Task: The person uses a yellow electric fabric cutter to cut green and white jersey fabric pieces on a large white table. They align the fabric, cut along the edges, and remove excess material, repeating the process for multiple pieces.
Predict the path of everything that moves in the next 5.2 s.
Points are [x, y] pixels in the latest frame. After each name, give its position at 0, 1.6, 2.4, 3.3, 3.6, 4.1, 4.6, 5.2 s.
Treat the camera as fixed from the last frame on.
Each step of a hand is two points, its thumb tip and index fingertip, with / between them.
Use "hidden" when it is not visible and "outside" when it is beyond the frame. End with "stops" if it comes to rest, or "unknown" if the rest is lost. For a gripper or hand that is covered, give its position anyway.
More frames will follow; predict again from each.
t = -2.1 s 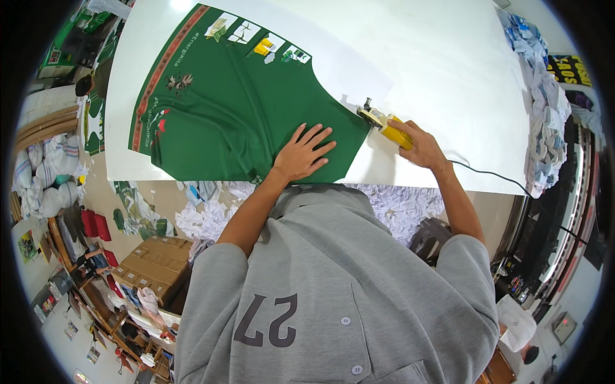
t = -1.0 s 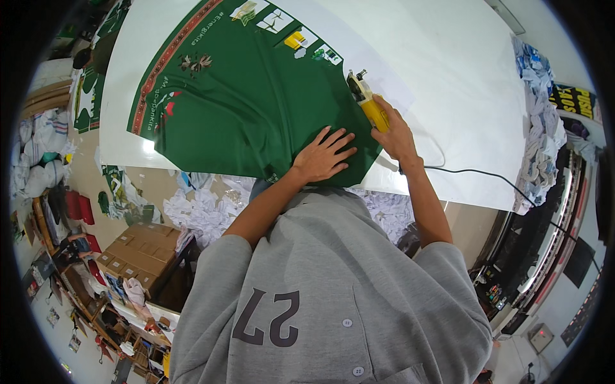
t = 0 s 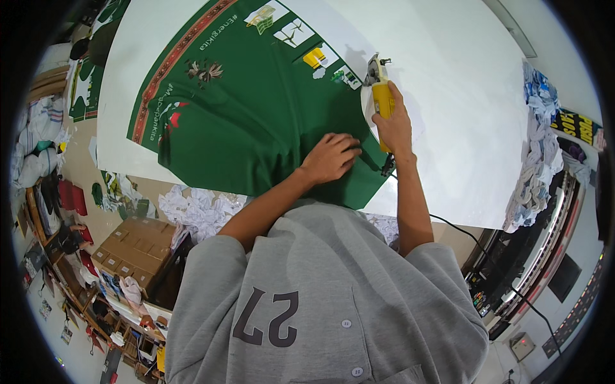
yellow electric fabric cutter: [381, 93] [322, 24] outside [456, 100] [477, 158] [485, 180] hidden hidden
green printed jersey panel: [264, 110] [262, 121] [263, 116] [229, 126] [211, 141] [244, 210] [231, 207] [201, 186]
long white fabric offcut strip: [363, 56] [363, 56] [363, 56] [363, 56] [363, 56] [363, 56] [156, 259] hidden
left hand: [352, 163]/[358, 151] [350, 150]/[356, 133] [354, 150]/[359, 133] [261, 165]/[250, 150] [240, 229]/[235, 221] [233, 253]/[229, 247] [201, 256]/[198, 250] [149, 252]/[144, 250]
right hand: [378, 118]/[391, 85] [346, 58]/[336, 24] [287, 1]/outside [451, 97]/[459, 91] [474, 154]/[480, 151] [426, 102]/[441, 96] [212, 246]/[207, 231] [162, 225]/[164, 220]

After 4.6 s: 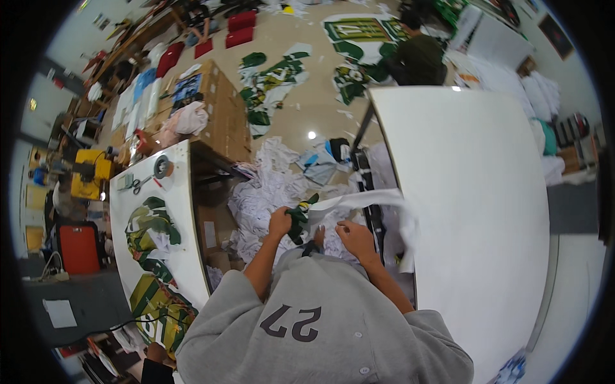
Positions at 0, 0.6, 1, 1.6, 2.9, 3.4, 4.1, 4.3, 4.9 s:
green printed jersey panel: [300, 219] [299, 159] [256, 71] [267, 91] stops
crumpled green, olive and white jersey fabric: [352, 81] [352, 81] [352, 81] [352, 81] [352, 81] [352, 81] [344, 85] [328, 79] [329, 56]
left hand: [288, 216]/[288, 210] [283, 154]/[277, 145] [255, 141]/[249, 146] [243, 101]/[242, 106] [315, 40]/[314, 40] [324, 55]/[323, 59] [328, 51]/[327, 55] stops
right hand: [335, 235]/[339, 223] [301, 162]/[302, 162] [257, 69]/[261, 61] [342, 110]/[346, 113] [380, 42]/[380, 48] [416, 65]/[414, 69] [340, 83]/[347, 87] [326, 78]/[331, 82] [350, 68]/[346, 75]

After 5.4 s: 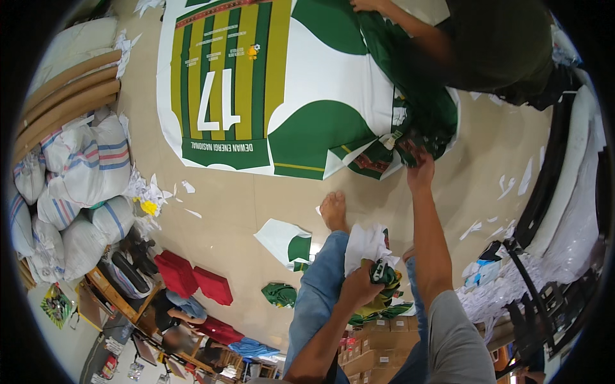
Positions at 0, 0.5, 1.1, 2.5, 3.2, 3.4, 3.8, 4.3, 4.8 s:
crumpled green, olive and white jersey fabric: [373, 272] [375, 271] [368, 283] [359, 310] [350, 312] [342, 311] [331, 306] [326, 301] [332, 302]
large jersey fabric sheet printed with 17: [283, 101] [250, 99] [231, 110] [221, 121] [206, 118] [207, 113] [208, 106] [213, 103] [262, 88]
left hand: [382, 285]/[373, 266] [364, 267]/[363, 254] [358, 281]/[355, 266] [352, 306]/[350, 293] [343, 307]/[342, 294] [335, 305]/[334, 291] [324, 301]/[323, 287] [317, 295]/[315, 280] [319, 287]/[316, 268]
right hand: [423, 149]/[417, 139] [450, 188]/[439, 185] [444, 170]/[431, 161] [443, 170]/[439, 161] [445, 172]/[440, 163] [442, 169]/[439, 158] [441, 176]/[435, 166] [437, 176]/[431, 166] [443, 184]/[440, 173]

